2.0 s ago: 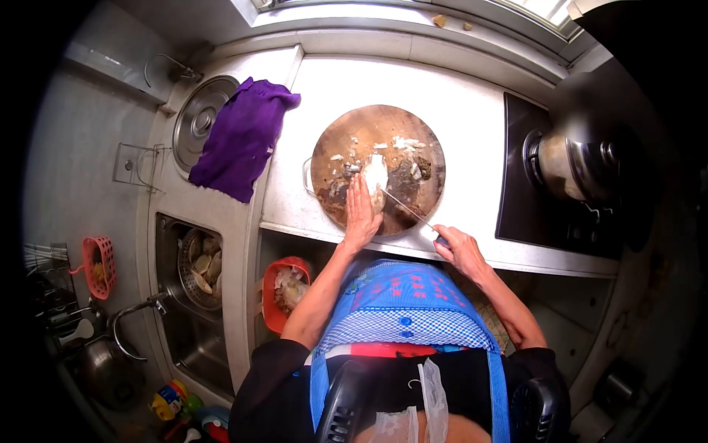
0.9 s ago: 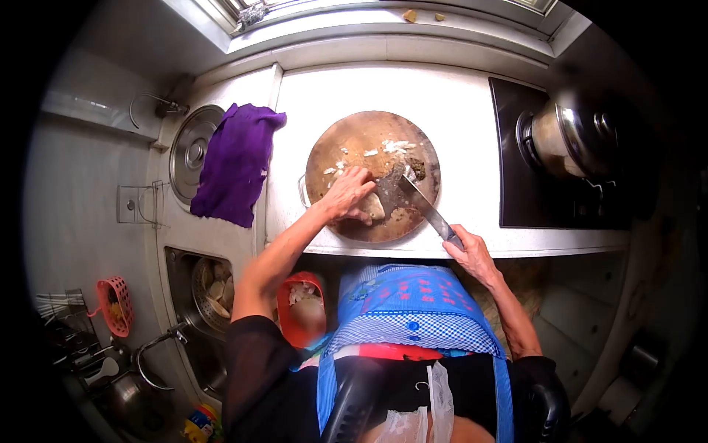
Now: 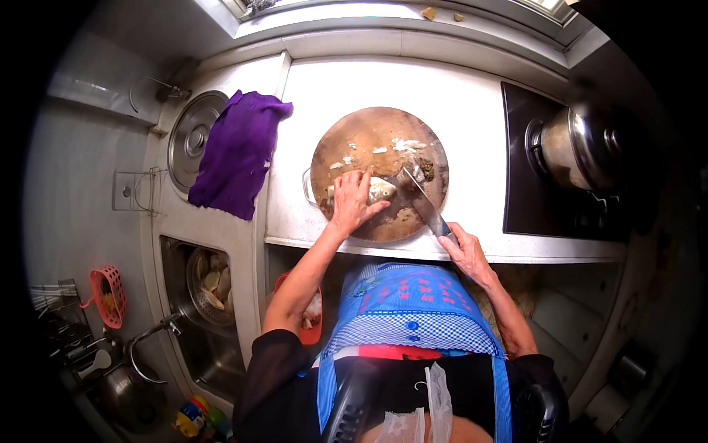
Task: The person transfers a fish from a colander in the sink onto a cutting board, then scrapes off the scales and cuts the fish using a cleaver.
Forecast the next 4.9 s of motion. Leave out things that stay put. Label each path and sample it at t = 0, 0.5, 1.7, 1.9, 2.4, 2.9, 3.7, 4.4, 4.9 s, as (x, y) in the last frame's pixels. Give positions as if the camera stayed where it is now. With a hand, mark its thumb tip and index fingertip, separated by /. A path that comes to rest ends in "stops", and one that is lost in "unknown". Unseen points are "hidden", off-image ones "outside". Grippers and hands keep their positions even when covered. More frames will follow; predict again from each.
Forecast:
steel cleaver: (424, 204) (413, 207) (396, 200) (392, 196) (389, 195) (386, 193) (398, 198) (413, 206) (414, 216)
silvery white fish: (371, 189) (366, 203) (362, 196) (361, 195) (361, 195) (360, 196) (362, 197) stops
left hand: (387, 208)/(373, 174) (360, 221)/(380, 199) (359, 200)/(339, 190) stops
right hand: (441, 239)/(443, 233) (435, 240)/(437, 232) (418, 223)/(420, 219) (414, 221)/(414, 213) (406, 211)/(410, 205) (404, 207)/(404, 203) (423, 215)/(419, 219) (438, 216)/(431, 218) (441, 227)/(435, 230)

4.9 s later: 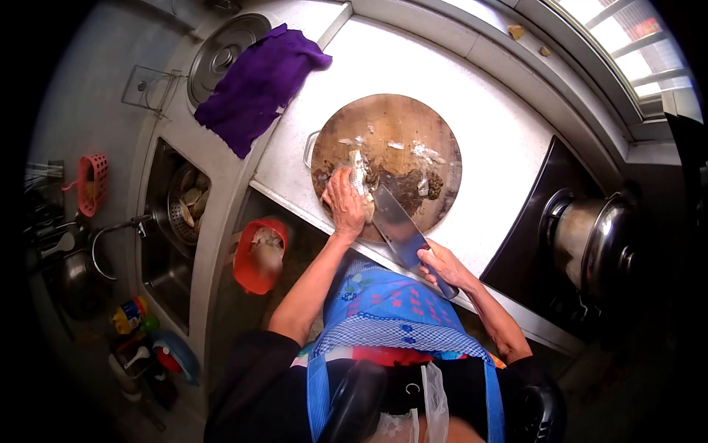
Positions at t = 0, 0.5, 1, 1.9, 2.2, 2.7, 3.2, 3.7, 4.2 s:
steel cleaver: (399, 229) (392, 230) (391, 224) (381, 201) (385, 210) (388, 204) (393, 209) (394, 222) (381, 218)
right hand: (420, 253)/(413, 252) (412, 269)/(420, 260) (404, 250)/(402, 250) (384, 238)/(393, 233) (386, 247)/(393, 247) (397, 236)/(398, 232) (407, 231)/(405, 230) (404, 250)/(405, 252) (390, 251)/(403, 249)

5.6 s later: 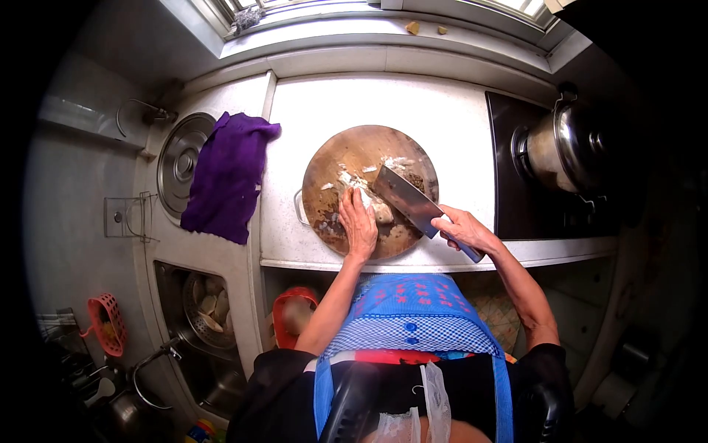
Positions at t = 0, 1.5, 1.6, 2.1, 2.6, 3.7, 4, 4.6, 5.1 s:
steel cleaver: (410, 203) (397, 212) (392, 211) (403, 210) (402, 203) (416, 194) (413, 212) (404, 209) (389, 207)
right hand: (434, 222)/(430, 223) (421, 234)/(425, 223) (418, 237)/(423, 227) (413, 235)/(420, 228) (419, 232)/(430, 226) (431, 222)/(436, 214) (431, 240)/(438, 235) (420, 226)/(425, 224) (411, 226)/(417, 216)

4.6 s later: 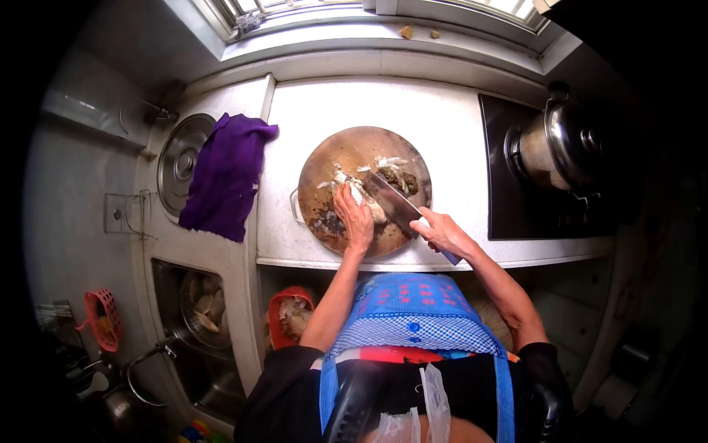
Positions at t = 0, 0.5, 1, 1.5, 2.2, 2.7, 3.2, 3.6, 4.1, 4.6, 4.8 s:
steel cleaver: (397, 206) (382, 204) (398, 203) (408, 198) (414, 199) (406, 217) (378, 226) (377, 217) (371, 213) stops
left hand: (363, 203)/(347, 184) (366, 205)/(348, 186) (367, 204)/(352, 184) (369, 204)/(352, 184) (354, 212)/(367, 183) (356, 220)/(344, 198) (357, 218)/(349, 204) (364, 222)/(349, 201) (366, 216)/(359, 203) stops
right hand: (413, 222)/(418, 222) (404, 223)/(410, 214) (411, 223)/(417, 223) (423, 214)/(422, 217) (426, 225)/(432, 222) (417, 250)/(421, 236) (405, 259)/(399, 238) (403, 249)/(399, 228) (396, 244)/(394, 229) (401, 242)/(394, 224) (402, 232)/(394, 219)

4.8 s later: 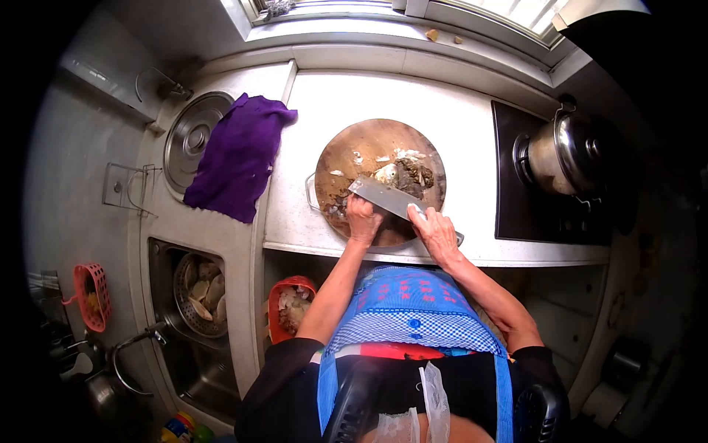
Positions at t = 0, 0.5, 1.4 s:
steel cleaver: (388, 198) (386, 195) (384, 184)
right hand: (418, 223)/(413, 208) (421, 213)/(410, 200) (408, 200)/(414, 189)

